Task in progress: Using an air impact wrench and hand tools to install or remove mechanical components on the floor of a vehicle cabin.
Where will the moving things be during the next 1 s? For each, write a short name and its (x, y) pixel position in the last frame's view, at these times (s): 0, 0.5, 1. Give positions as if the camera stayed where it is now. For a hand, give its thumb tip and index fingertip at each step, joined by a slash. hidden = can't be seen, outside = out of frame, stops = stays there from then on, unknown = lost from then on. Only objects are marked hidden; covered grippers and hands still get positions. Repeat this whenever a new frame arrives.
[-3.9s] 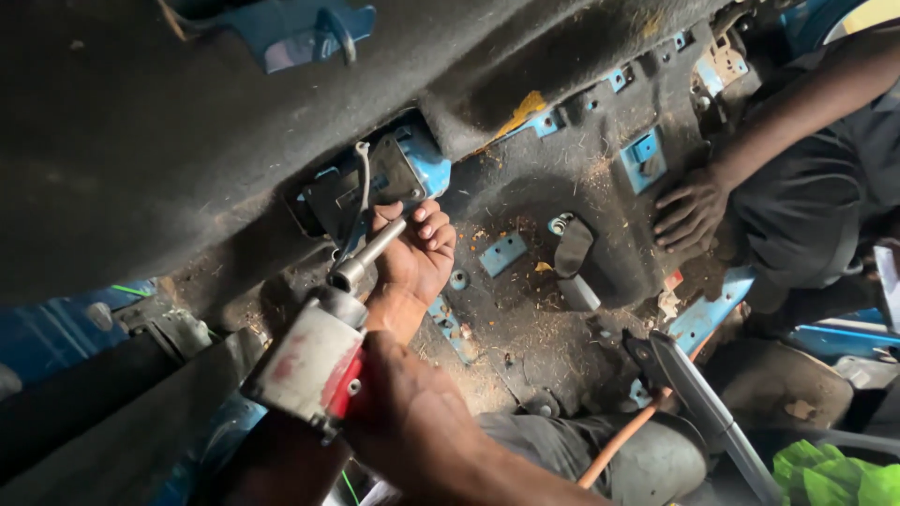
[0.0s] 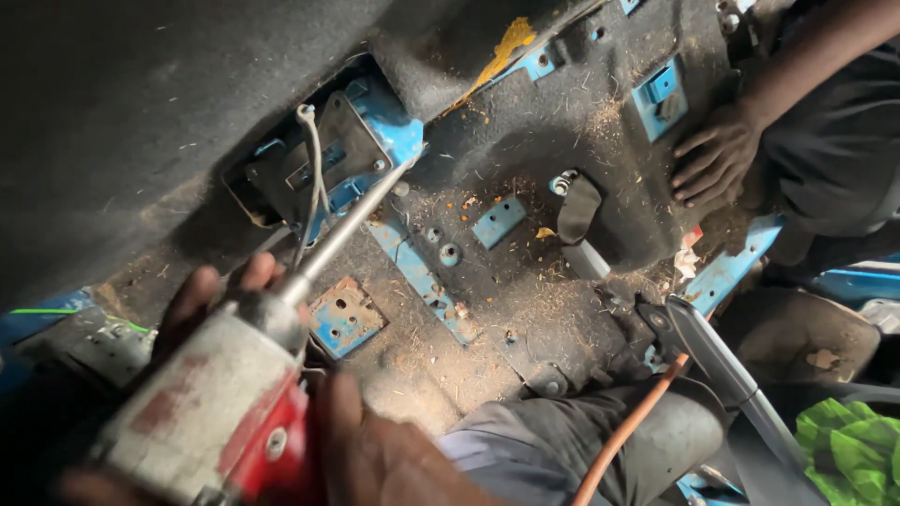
red and silver air impact wrench: (218, 401) (254, 381) (273, 402)
left hand: (189, 314)/(214, 274) (225, 260)/(283, 258) (257, 310)/(308, 282)

